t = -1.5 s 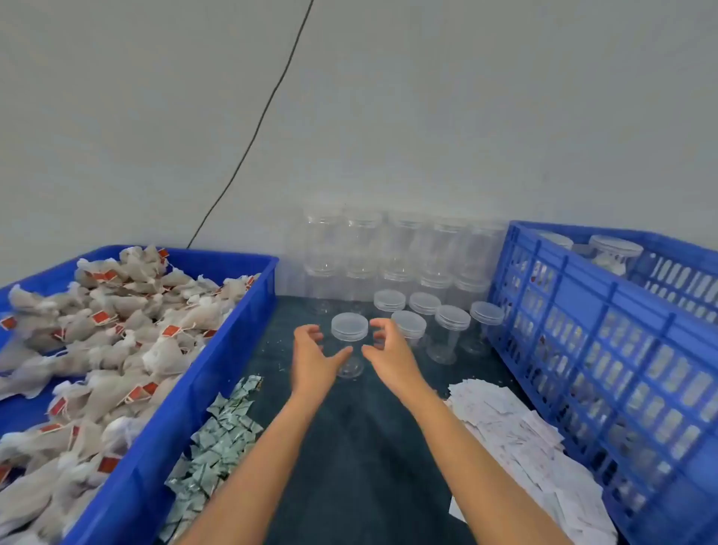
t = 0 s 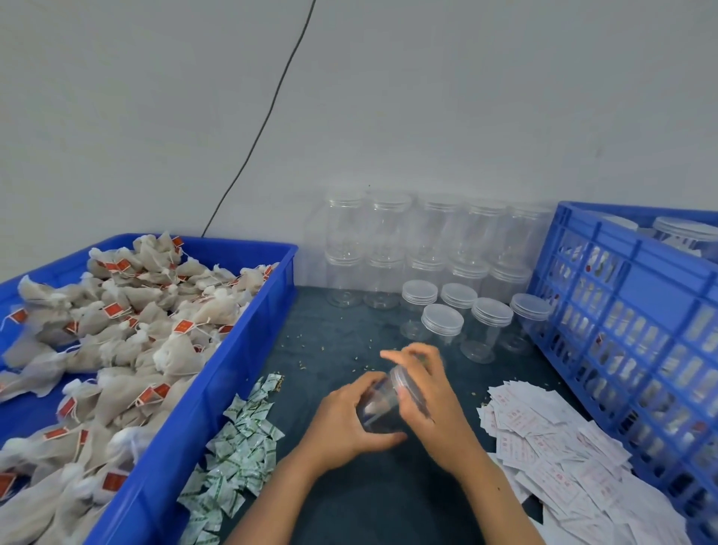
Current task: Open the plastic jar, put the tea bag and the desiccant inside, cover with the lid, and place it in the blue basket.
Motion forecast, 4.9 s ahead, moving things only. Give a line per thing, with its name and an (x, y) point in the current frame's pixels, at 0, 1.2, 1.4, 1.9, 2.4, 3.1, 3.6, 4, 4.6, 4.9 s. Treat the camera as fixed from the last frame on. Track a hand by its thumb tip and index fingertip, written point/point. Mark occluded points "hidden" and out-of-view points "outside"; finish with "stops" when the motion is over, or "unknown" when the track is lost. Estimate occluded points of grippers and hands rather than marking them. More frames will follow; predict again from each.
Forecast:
clear plastic jar: (381, 406) (377, 392) (380, 393) (352, 365) (364, 385) (357, 388) stops
clear plastic jar lid: (408, 391) (404, 383) (405, 386) (420, 388) (419, 404) stops
bunch of tea bags: hidden hidden hidden hidden hidden hidden hidden (212, 317) (188, 301) (173, 316)
left hand: (411, 437)/(396, 381) (380, 420)/(369, 364) (379, 426)/(374, 367) (379, 389)/(350, 356) (393, 420)/(364, 375) (318, 381)/(314, 340) (219, 343)/(183, 296) (217, 353)/(197, 317) (185, 282)/(172, 278) (171, 292)/(165, 292)
right hand: (399, 386)/(382, 354) (396, 413)/(397, 347) (392, 384)/(402, 344) (403, 399)/(428, 373) (403, 418)/(425, 388) (407, 421)/(421, 377) (340, 293)/(315, 289) (252, 314)/(230, 308) (195, 259)/(188, 256) (162, 302)/(176, 284)

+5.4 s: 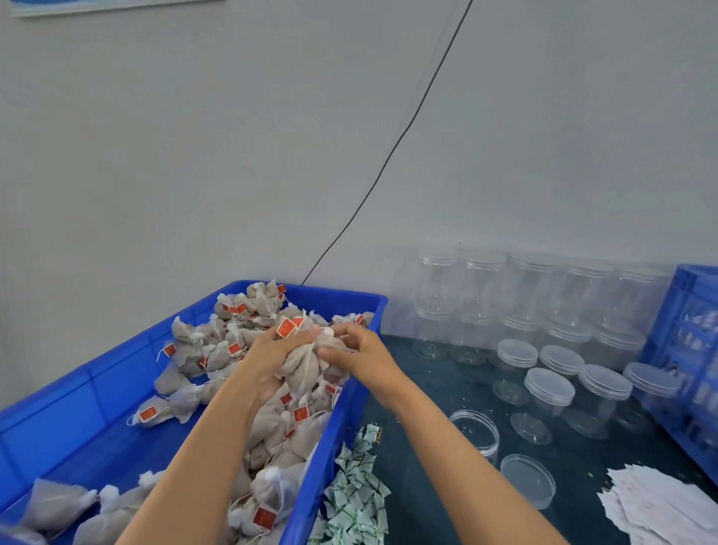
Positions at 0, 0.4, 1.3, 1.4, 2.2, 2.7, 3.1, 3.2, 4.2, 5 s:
bunch of tea bags: (306, 355) (365, 337) (406, 376) (410, 377) (414, 390) (424, 390) (427, 390) (418, 391) (409, 392) (418, 376)
tea bag with red tag: (332, 347) (414, 328) (481, 411) (480, 417) (464, 467) (465, 474) stops
tea bag with red tag: hidden hidden hidden hidden hidden (443, 379) (466, 364) (478, 355) (474, 463) (473, 462)
left hand: (323, 332)/(317, 331) (379, 297)/(390, 314) (399, 344)/(406, 352) (404, 345)/(410, 353) (410, 357)/(418, 365) (420, 354)/(436, 366) (425, 354)/(448, 362) (409, 361)/(424, 364) (399, 362)/(406, 362) (431, 353)/(430, 362)
right hand: (315, 350)/(320, 336) (405, 316)/(403, 311) (476, 396)/(479, 393) (472, 404)/(477, 397) (475, 425)/(453, 426) (455, 368)/(455, 359) (467, 347)/(477, 341) (475, 338)/(485, 331) (485, 434)/(474, 440) (435, 377)/(438, 369)

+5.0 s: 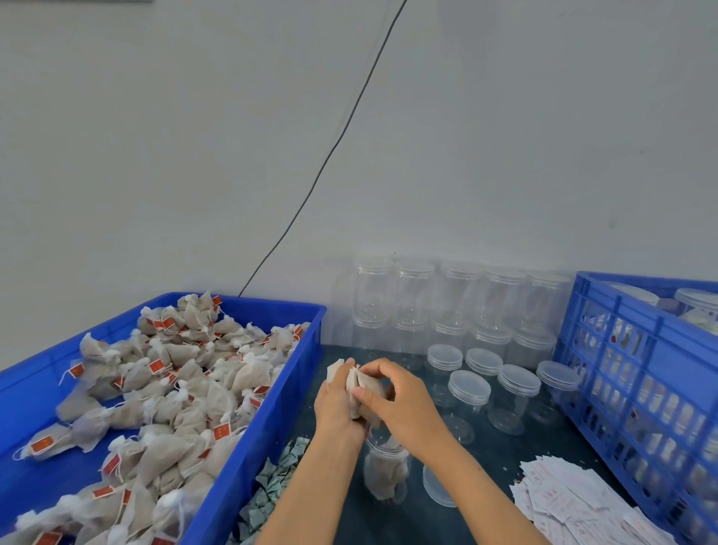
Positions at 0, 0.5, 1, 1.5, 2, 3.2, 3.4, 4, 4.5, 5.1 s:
bunch of tea bags: (346, 384) (302, 354) (223, 375) hidden hidden hidden hidden hidden hidden hidden
tea bag with red tag: (368, 391) (378, 368) (397, 396) (388, 421) (395, 439) (388, 454) stops
green desiccant packet: hidden hidden hidden hidden hidden hidden hidden (311, 493) (394, 428) (396, 436)
left hand: (356, 361)/(356, 369) (302, 330)/(308, 339) (246, 376)/(239, 379) (343, 376)/(348, 360) (376, 416)/(377, 411) (330, 418)/(367, 420) (302, 460)/(331, 445) (314, 495)/(320, 491) (396, 422)/(394, 422) (384, 420)/(396, 416)
right hand: (352, 384)/(354, 376) (381, 360)/(376, 354) (398, 387)/(400, 377) (376, 411)/(380, 406) (420, 408)/(397, 419) (419, 432)/(387, 440) (437, 411)/(399, 406) (464, 477)/(431, 456) (483, 493)/(451, 465) (517, 484)/(487, 459)

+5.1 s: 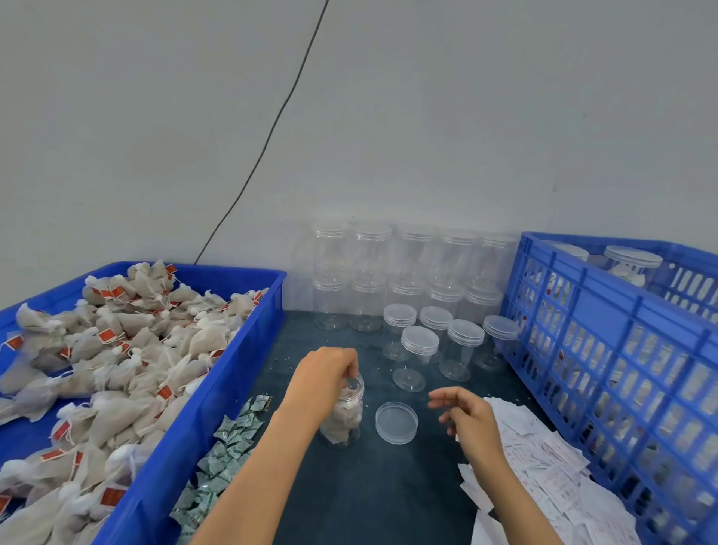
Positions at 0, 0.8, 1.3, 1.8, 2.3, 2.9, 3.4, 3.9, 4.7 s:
clear plastic jar: (344, 411) (347, 405) (347, 402) (348, 395) (356, 397) stops
white paper label: hidden (490, 413) (489, 412) (495, 406) (358, 377) (354, 390) (349, 387) (350, 386) (359, 391)
left hand: (338, 372)/(350, 367) (335, 370)/(340, 371) (374, 402)/(332, 366) (377, 421)/(341, 385) (383, 420)/(351, 380) stops
right hand: (457, 420)/(432, 400) (493, 414)/(501, 434) (473, 426)/(485, 408) (510, 407)/(499, 409) (367, 366)/(366, 370) (360, 387)/(359, 390) (358, 381)/(342, 397) (365, 377)/(335, 387) (392, 368)/(379, 364)

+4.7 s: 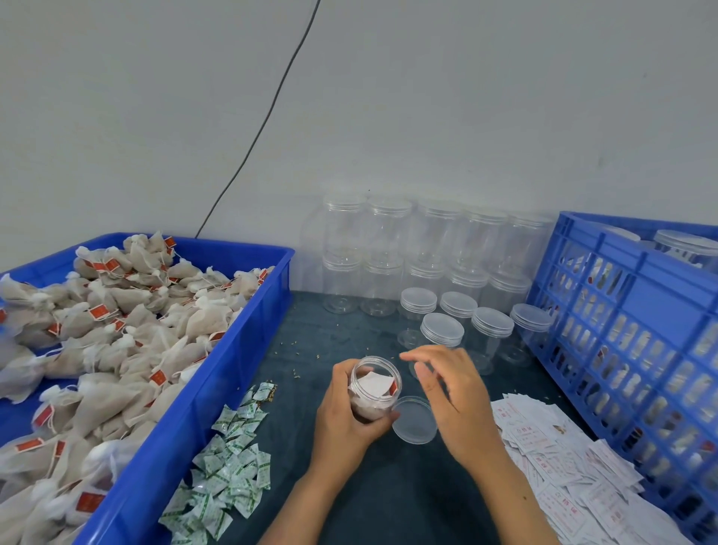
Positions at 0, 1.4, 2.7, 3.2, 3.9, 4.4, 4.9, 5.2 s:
clear plastic jar: (374, 389) (389, 390) (368, 391) (370, 393) (367, 392) (375, 395) (369, 387) (370, 390)
clear plastic jar lid: (414, 419) (417, 364) (413, 386) (412, 389) (405, 382) (416, 394) (407, 377) (408, 381)
tea bag with red tag: hidden (400, 383) (386, 391) (389, 393) (386, 391) (398, 397) (387, 386) (389, 389)
left hand: (401, 414)/(371, 370) (410, 425)/(382, 351) (368, 373)/(353, 371) (366, 378)/(361, 373) (367, 379)/(365, 377) (381, 388)/(365, 371) (360, 374)/(364, 373) (364, 377)/(363, 373)
right hand: (415, 362)/(400, 356) (415, 376)/(416, 342) (402, 375)/(398, 364) (410, 371)/(401, 373) (398, 380)/(390, 360) (417, 358)/(397, 360) (396, 374)/(393, 336) (403, 375)/(400, 349)

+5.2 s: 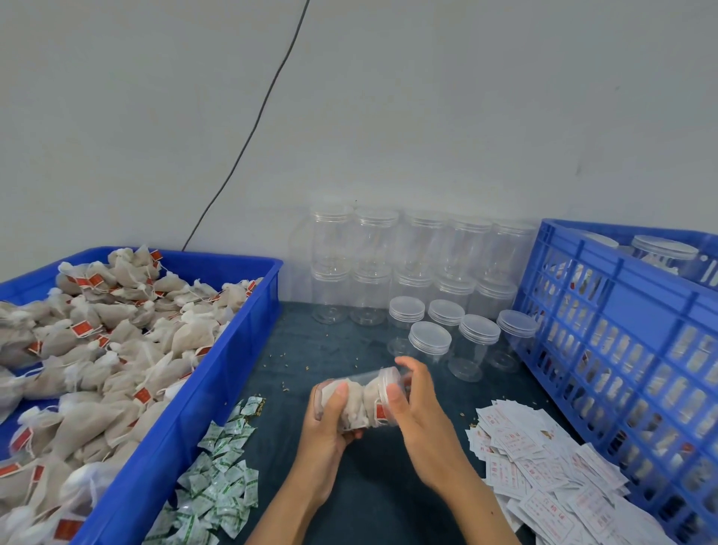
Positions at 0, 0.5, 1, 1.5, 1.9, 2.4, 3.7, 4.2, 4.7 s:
clear plastic jar: (358, 402) (352, 401) (372, 352) (501, 265) (599, 195) (666, 253) hidden hidden hidden
clear plastic jar lid: (394, 392) (388, 389) (391, 323) (505, 221) (606, 158) (666, 220) hidden hidden hidden
tea bag with red tag: (377, 400) (373, 399) (379, 346) (505, 259) (603, 194) (670, 251) hidden hidden hidden
left hand: (352, 388)/(351, 385) (345, 386)/(350, 387) (341, 347)/(376, 340) (477, 272)/(485, 272) (555, 229)/(563, 189) (594, 231)/(646, 216) (503, 218)/(505, 209) (401, 307)/(409, 295) (399, 332)/(402, 323)
right hand: (389, 387)/(387, 360) (382, 378)/(376, 382) (380, 334)/(412, 304) (482, 227)/(509, 200) (578, 178)/(610, 131) (646, 242)/(662, 217) (617, 200)/(593, 193) (466, 313)/(453, 302) (411, 345)/(431, 317)

